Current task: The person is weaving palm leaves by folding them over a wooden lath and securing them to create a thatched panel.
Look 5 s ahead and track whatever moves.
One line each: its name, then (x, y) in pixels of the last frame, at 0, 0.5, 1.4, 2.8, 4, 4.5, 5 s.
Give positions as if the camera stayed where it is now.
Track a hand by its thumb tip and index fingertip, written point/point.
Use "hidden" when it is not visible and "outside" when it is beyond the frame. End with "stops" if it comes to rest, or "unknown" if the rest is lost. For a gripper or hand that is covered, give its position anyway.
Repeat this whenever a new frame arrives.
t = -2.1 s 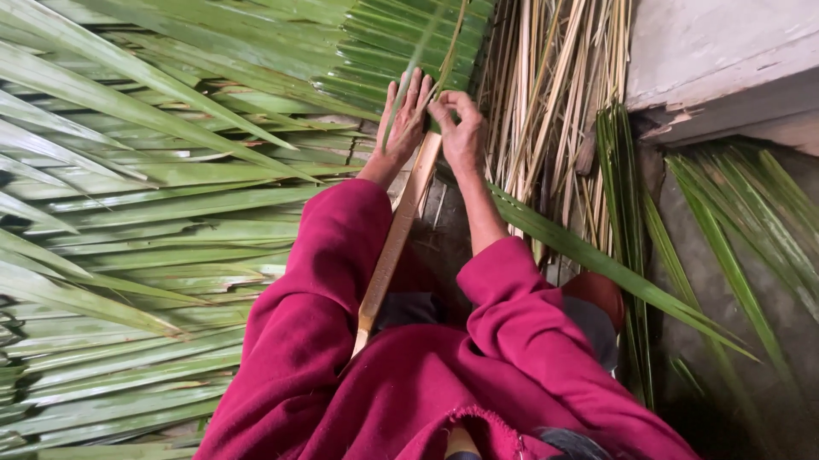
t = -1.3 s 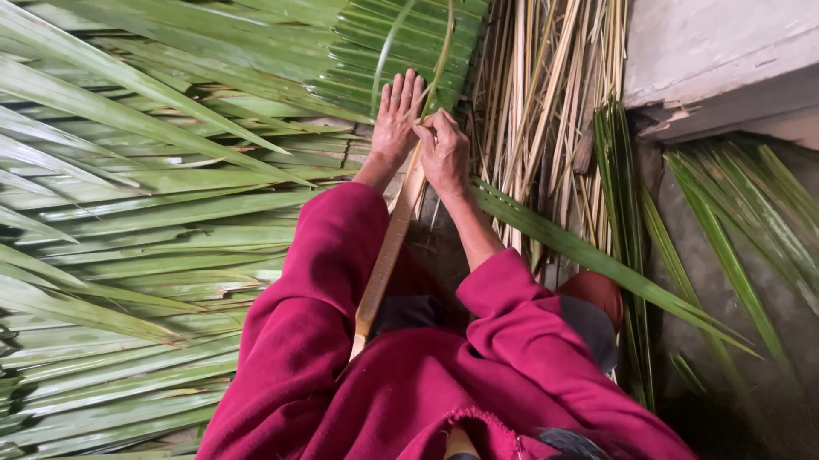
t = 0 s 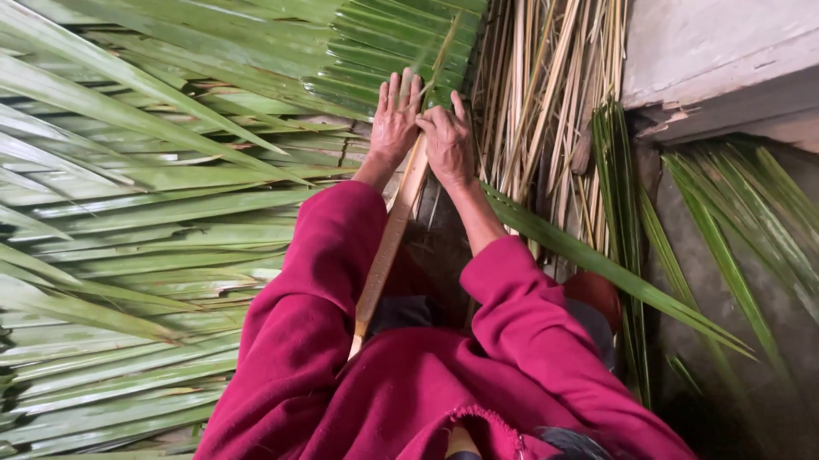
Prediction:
thin green stitching strip: (422, 57) (427, 39) (440, 36) (431, 29) (450, 41) (456, 54) (425, 38)
right hand: (421, 117)/(424, 120) (426, 111)/(423, 117) (426, 119)/(417, 121) (419, 129)/(421, 142) (419, 124)/(425, 143) (412, 154)/(419, 169) (420, 133)/(418, 117)

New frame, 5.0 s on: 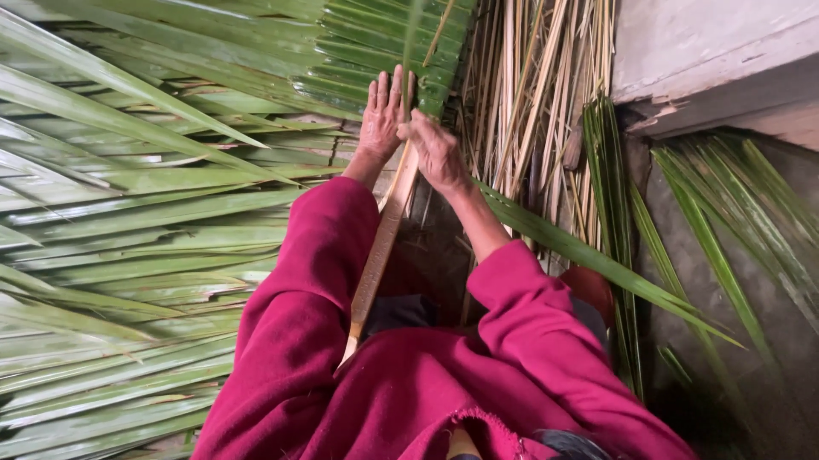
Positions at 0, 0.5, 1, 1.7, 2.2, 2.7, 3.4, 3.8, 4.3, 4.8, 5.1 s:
thin green stitching strip: (412, 38) (369, 63) (365, 68) (357, 82) (397, 86) stops
thatched palm panel on wooden lath: (386, 51) (384, 54) (384, 55) (381, 61) (377, 60) (379, 67) (372, 81) stops
pair of green palm leaflets: (610, 201) (610, 201) (610, 201) (610, 201) (610, 201) (610, 201) (610, 201) (580, 211) (590, 222) hidden (553, 241)
single green palm leaflet: hidden hidden hidden hidden hidden hidden hidden (591, 168) (602, 177) (580, 183) (554, 216)
left hand: (403, 108)/(410, 75) (404, 104)/(411, 76) (403, 105)/(411, 75) (409, 105)/(406, 74) (388, 117)/(384, 73) (365, 111)/(374, 72) (435, 209)/(430, 191) (442, 211)/(442, 199) (439, 211)/(439, 201) (522, 174)/(498, 150) (506, 158)/(502, 152)
right hand: (409, 133)/(407, 117) (398, 147)/(390, 157) (396, 165)/(389, 172) (389, 170)/(382, 175) (474, 205)/(476, 179) (489, 207)/(485, 180) (594, 193)/(616, 185) (575, 219)/(607, 214) (600, 221)/(615, 216) (582, 222)/(591, 214) (550, 218)/(576, 161)

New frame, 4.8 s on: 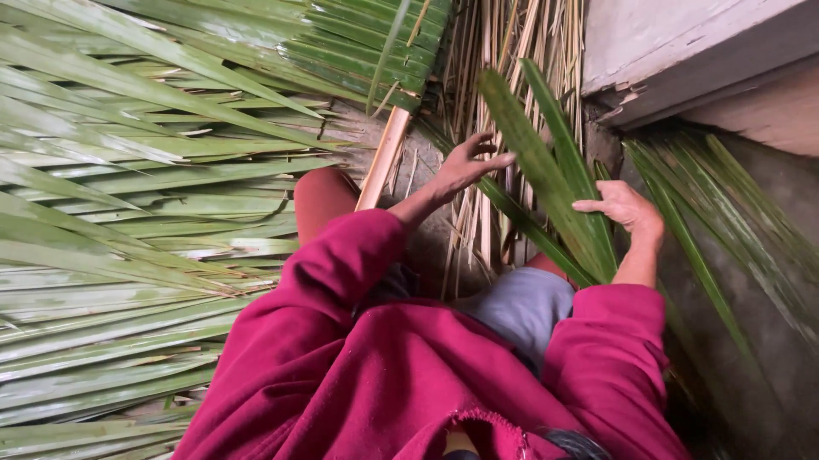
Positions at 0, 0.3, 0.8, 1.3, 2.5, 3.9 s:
pair of green palm leaflets: (563, 198) (546, 204) (512, 176) (510, 179) (488, 157) (441, 149)
single green palm leaflet: (576, 166) (548, 185) stops
left hand: (518, 155)/(494, 132) (503, 140)/(499, 135) (493, 125)/(477, 130) (488, 120)/(478, 130) (369, 97)/(365, 115) (338, 100)/(344, 119)
right hand: (575, 210)/(585, 202) (545, 202)/(573, 146) (528, 157)/(525, 146) (535, 146)/(533, 138) (446, 130)/(447, 114) (413, 136)/(439, 146)

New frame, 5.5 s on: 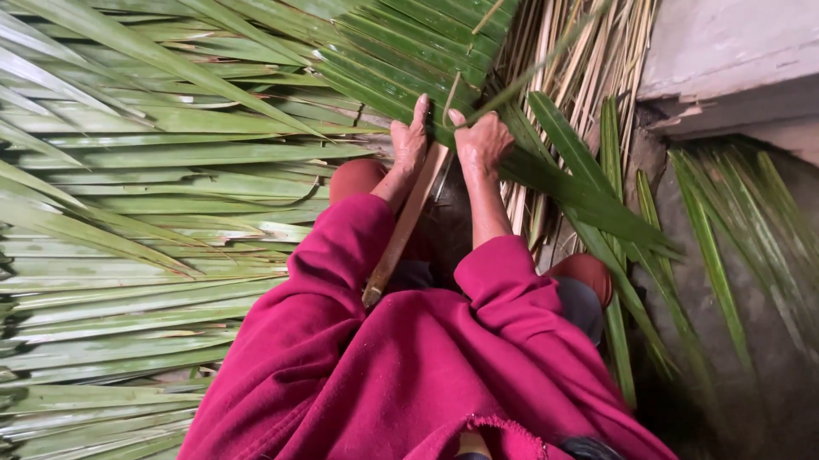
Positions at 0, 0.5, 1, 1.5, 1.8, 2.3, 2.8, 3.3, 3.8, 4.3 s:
thatched palm panel on wooden lath: (420, 51) (424, 53) (426, 49) (430, 42) (432, 36) (431, 34) (432, 33) (420, 31) (424, 40) (424, 48)
pair of green palm leaflets: (493, 151) (496, 154) (502, 158) (503, 161) (504, 161) (500, 164) (468, 135) (456, 127) (377, 91) (389, 102)
left hand: (428, 107)/(420, 125) (420, 109)/(419, 109) (422, 109)/(419, 114) (428, 109)/(427, 117) (431, 103)/(428, 115) (441, 103)/(411, 144) (422, 95)/(427, 126) (409, 97)/(408, 99) (349, 56)/(360, 71) (355, 53)/(349, 83)
right hand: (452, 117)/(476, 130) (453, 113)/(476, 129) (453, 114)/(473, 132) (456, 115)/(468, 130) (451, 113)/(458, 127) (452, 111)/(453, 117) (449, 105)/(455, 111) (442, 103)/(448, 105) (448, 115)/(451, 113) (448, 112)/(457, 110)

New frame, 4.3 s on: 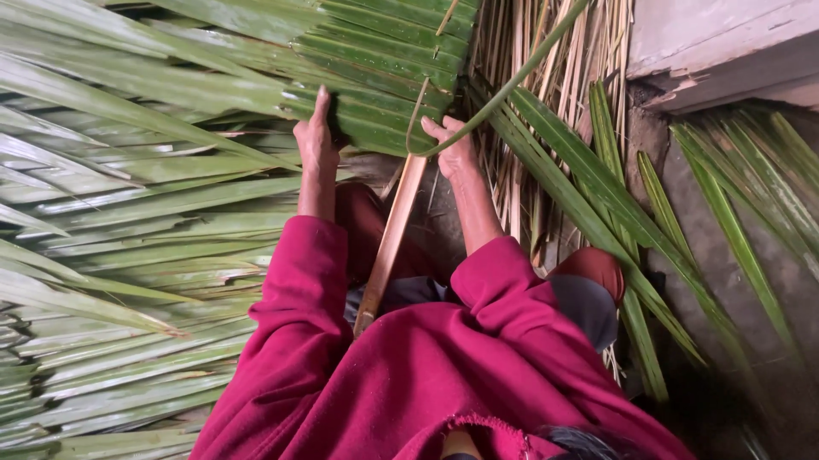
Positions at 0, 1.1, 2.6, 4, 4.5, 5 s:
thin green stitching strip: (522, 73) (522, 73) (522, 73) (522, 73) (522, 73) (562, 47)
thatched palm panel on wooden lath: (389, 64) (382, 59) (385, 57) (391, 46) stops
pair of green palm leaflets: (365, 120) (362, 109) (355, 104) (360, 98) (358, 95) (363, 102)
left hand: (321, 81)/(323, 108) (318, 85)/(326, 113) (397, 88)/(383, 109) (400, 93)/(402, 104) (405, 85)/(399, 100) (404, 96)/(407, 108)
right hand: (424, 121)/(435, 117) (446, 108)/(440, 104) (413, 87)/(448, 87) (448, 82)/(446, 78) (436, 72)/(463, 59) (454, 21)/(451, 22)

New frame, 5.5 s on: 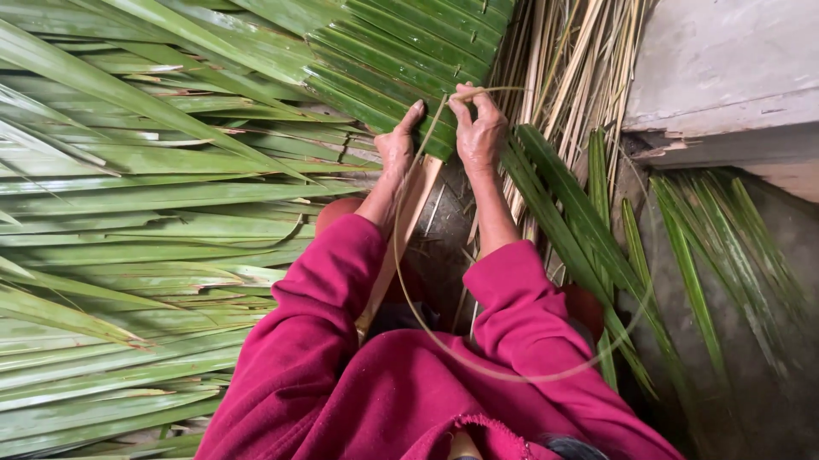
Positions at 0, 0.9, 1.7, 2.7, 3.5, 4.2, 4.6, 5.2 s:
thin green stitching strip: (589, 364) (462, 368) (356, 352) (375, 209) (370, 237) (378, 256) (374, 249) (388, 258)
left hand: (419, 107)/(419, 115) (419, 107)/(419, 113) (417, 100)/(407, 111) (410, 93)/(402, 107) (413, 93)/(402, 107) (412, 97)/(401, 110) (413, 98)/(403, 109) (406, 103)/(396, 114)
right hand: (454, 102)/(456, 99) (443, 110)/(443, 113) (447, 126)/(460, 106) (426, 149)/(434, 140) (445, 128)/(437, 128) (454, 127)/(441, 128) (435, 129)/(442, 122) (464, 123)/(471, 102)

